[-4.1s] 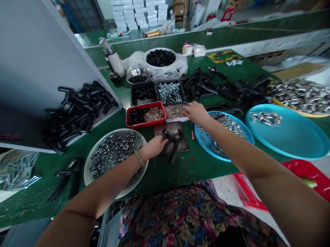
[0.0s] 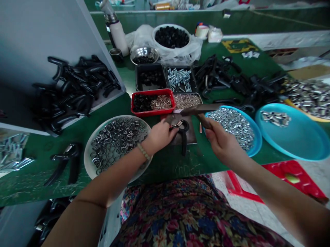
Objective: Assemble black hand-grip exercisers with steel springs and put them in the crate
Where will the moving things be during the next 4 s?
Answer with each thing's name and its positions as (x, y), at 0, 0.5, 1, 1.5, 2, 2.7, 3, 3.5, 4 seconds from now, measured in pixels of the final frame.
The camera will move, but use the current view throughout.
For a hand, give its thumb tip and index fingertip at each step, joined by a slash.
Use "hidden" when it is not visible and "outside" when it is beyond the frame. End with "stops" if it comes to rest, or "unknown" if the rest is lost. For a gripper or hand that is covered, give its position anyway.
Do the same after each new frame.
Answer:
black hand-grip exerciser with steel spring: (181, 132) (180, 131) (184, 131) (183, 131) (181, 133) (179, 129) (179, 129) (187, 130) (195, 132)
hammer with wooden handle: (208, 126) (219, 126) (219, 131) (216, 132) (209, 134) (233, 126) (233, 130) stops
left hand: (175, 125)/(171, 122) (185, 97)/(185, 97) (183, 122)/(182, 123) (180, 130)/(179, 129) (175, 142)/(175, 132) (145, 106)/(144, 104) (154, 98)/(152, 97) (156, 94)/(157, 96) (182, 125)/(180, 123)
right hand: (202, 131)/(196, 120) (216, 130)/(212, 122) (215, 132)/(211, 125) (214, 133)/(209, 126) (206, 139)/(203, 125) (228, 132)/(229, 121) (191, 136)/(197, 137) (195, 134)/(195, 133) (205, 130)/(201, 142)

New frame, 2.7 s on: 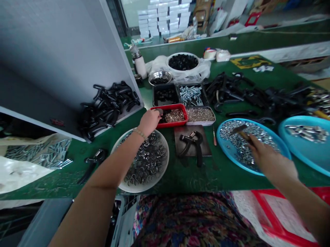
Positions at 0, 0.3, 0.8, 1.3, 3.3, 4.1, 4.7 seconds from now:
black hand-grip exerciser with steel spring: (192, 142) (192, 142) (200, 143) (207, 144) (93, 164) (91, 162) (91, 162)
silver bolt: hidden hidden hidden hidden (195, 96) (218, 125) (205, 132)
left hand: (161, 120)/(161, 119) (169, 114)/(167, 113) (170, 111)/(171, 112) (195, 138)/(193, 135) (104, 136)/(97, 137) (167, 102)/(165, 102) (161, 114)/(160, 116)
right hand: (246, 148)/(246, 136) (205, 149)/(212, 151) (209, 147)/(209, 146) (218, 144)/(215, 155) (194, 99)/(195, 99) (215, 129)/(214, 126) (202, 136)/(203, 133)

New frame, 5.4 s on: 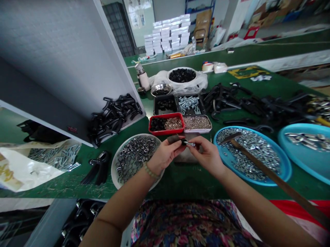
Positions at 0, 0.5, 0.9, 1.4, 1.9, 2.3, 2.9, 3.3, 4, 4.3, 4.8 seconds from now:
silver bolt: (190, 144) (197, 161) (180, 157) (187, 162) (211, 162) (256, 158) (212, 157) (196, 153) (192, 148) (190, 147) (193, 153)
black adjustment knob: (182, 140) (190, 166) (178, 163) (194, 162) (215, 169) (261, 166) (218, 165) (204, 158) (198, 153) (195, 152) (197, 158)
small steel clip: hidden hidden hidden (160, 147) (208, 158) (253, 153) (211, 155) (194, 151) (190, 145) (187, 144) (192, 149)
short black plastic grip handle: hidden hidden hidden hidden hidden hidden hidden hidden (105, 132) (110, 123) (180, 152)
left hand: (183, 144)/(184, 139) (188, 165)/(190, 161) (178, 167)/(179, 165) (166, 148)/(166, 147) (214, 161)/(207, 150) (232, 155)/(234, 158) (212, 154)/(213, 152) (186, 146)/(196, 150) (121, 128)/(115, 129) (122, 122)/(115, 120) (186, 145)/(181, 142)
right hand: (189, 146)/(188, 144) (194, 158)/(195, 161) (182, 165)/(182, 154) (197, 159)/(193, 158) (217, 172)/(210, 161) (263, 167)/(262, 162) (223, 168)/(216, 163) (205, 159)/(202, 155) (199, 153)/(198, 149) (196, 153)/(195, 150) (200, 162)/(192, 155)

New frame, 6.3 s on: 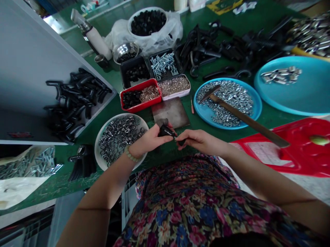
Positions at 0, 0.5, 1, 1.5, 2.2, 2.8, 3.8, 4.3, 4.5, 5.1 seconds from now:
hammer with wooden handle: (228, 108) (228, 108) (228, 108) (228, 108) (228, 108) (228, 108) (184, 112) (235, 101) stops
black adjustment knob: (180, 142) (180, 132) (177, 131) (168, 121) (170, 121) (170, 122) (170, 119) (171, 99) (168, 102) (169, 112)
short black plastic grip handle: (166, 132) (166, 130) (164, 129) (164, 117) (168, 115) (167, 117) (168, 115) (166, 107) (162, 109) (163, 119)
steel coil spring: hidden hidden hidden hidden hidden hidden hidden hidden (272, 78) (183, 106)
left hand: (174, 139)/(172, 127) (178, 137)/(170, 121) (174, 133)/(169, 118) (169, 123)/(167, 111) (169, 123)/(166, 109) (169, 123)/(165, 109) (169, 122)/(165, 107) (157, 96)/(167, 99) (167, 102)/(159, 97) (160, 104)/(160, 107)
right hand: (185, 144)/(177, 143) (181, 133)/(177, 130) (177, 131)/(172, 122) (155, 94)/(155, 94) (151, 88)/(150, 87) (169, 109)/(171, 110) (179, 108)/(178, 106) (265, 80)/(264, 80) (277, 79)/(276, 78) (185, 105)/(187, 103)

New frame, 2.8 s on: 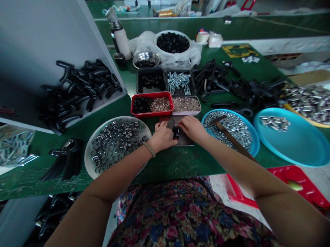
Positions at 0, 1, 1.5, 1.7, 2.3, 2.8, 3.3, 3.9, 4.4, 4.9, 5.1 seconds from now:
hammer with wooden handle: (230, 138) (195, 133) (240, 135) stops
black adjustment knob: (176, 137) (177, 135) (185, 118) (181, 120) (182, 130) (182, 133) (183, 134) hidden hidden (179, 136) (178, 139)
short black plastic grip handle: (175, 132) (176, 130) (179, 124) (174, 125) (174, 135) (173, 132) (174, 132) (184, 134) (169, 129) (173, 145) (171, 147)
steel coil spring: hidden hidden hidden (268, 122) (198, 129) (179, 128) (182, 129) (175, 121) (169, 114) (178, 123) (179, 126)
long hooked black plastic grip handle: hidden hidden hidden hidden hidden hidden hidden hidden (202, 91) (196, 146) (201, 148)
left hand: (175, 138)/(175, 124) (175, 138)/(174, 122) (176, 112)/(184, 117) (184, 120)/(175, 113) (178, 121)/(174, 122) (183, 134)/(177, 120) (180, 137)/(177, 122) (190, 128)/(188, 125) (175, 118)/(171, 118) (181, 127)/(179, 128) (182, 131)/(174, 135)
right hand: (178, 124)/(179, 126) (191, 128)/(189, 124) (266, 123)/(264, 122) (274, 124)/(273, 123) (203, 129)/(204, 127) (183, 127)/(186, 127) (185, 128)/(188, 129) (180, 121)/(176, 123) (206, 89)/(203, 89) (193, 118)/(191, 131) (193, 119)/(192, 132)

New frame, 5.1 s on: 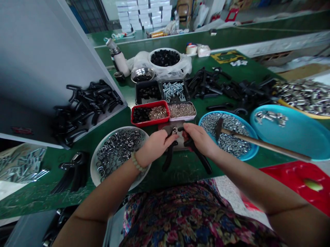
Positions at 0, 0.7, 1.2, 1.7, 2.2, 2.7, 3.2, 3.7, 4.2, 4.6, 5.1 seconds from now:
hammer with wooden handle: (236, 135) (236, 135) (236, 135) (236, 135) (236, 135) (229, 134) (236, 136) (196, 135) (235, 136) (194, 137) (232, 135)
short black plastic grip handle: (169, 152) (165, 160) (164, 141) (168, 141) (168, 141) (169, 140) (169, 141) (169, 141) (169, 141) (167, 138) (170, 138)
steel coil spring: (175, 131) (173, 138) (173, 133) (177, 135) stops
long hooked black plastic grip handle: (197, 150) (187, 160) (160, 128) (165, 132) (165, 132) (166, 132) (166, 132) (166, 133) (164, 132) stops
left hand: (177, 135)/(171, 140) (174, 141)/(169, 146) (167, 139)/(170, 135) (157, 112)/(157, 112) (161, 113)/(162, 111) (170, 131)/(171, 131) (170, 140)/(170, 134) (168, 142)/(169, 132) (166, 142)/(172, 135) (167, 141)/(162, 125) (168, 141)/(173, 135)
right hand: (184, 123)/(186, 135) (176, 130)/(177, 141) (162, 113)/(164, 112) (169, 114)/(167, 114) (182, 128)/(180, 130) (207, 129)/(204, 121) (222, 133)/(220, 125) (185, 130)/(184, 128) (221, 128)/(224, 122) (189, 134)/(185, 131) (219, 127)/(222, 121)

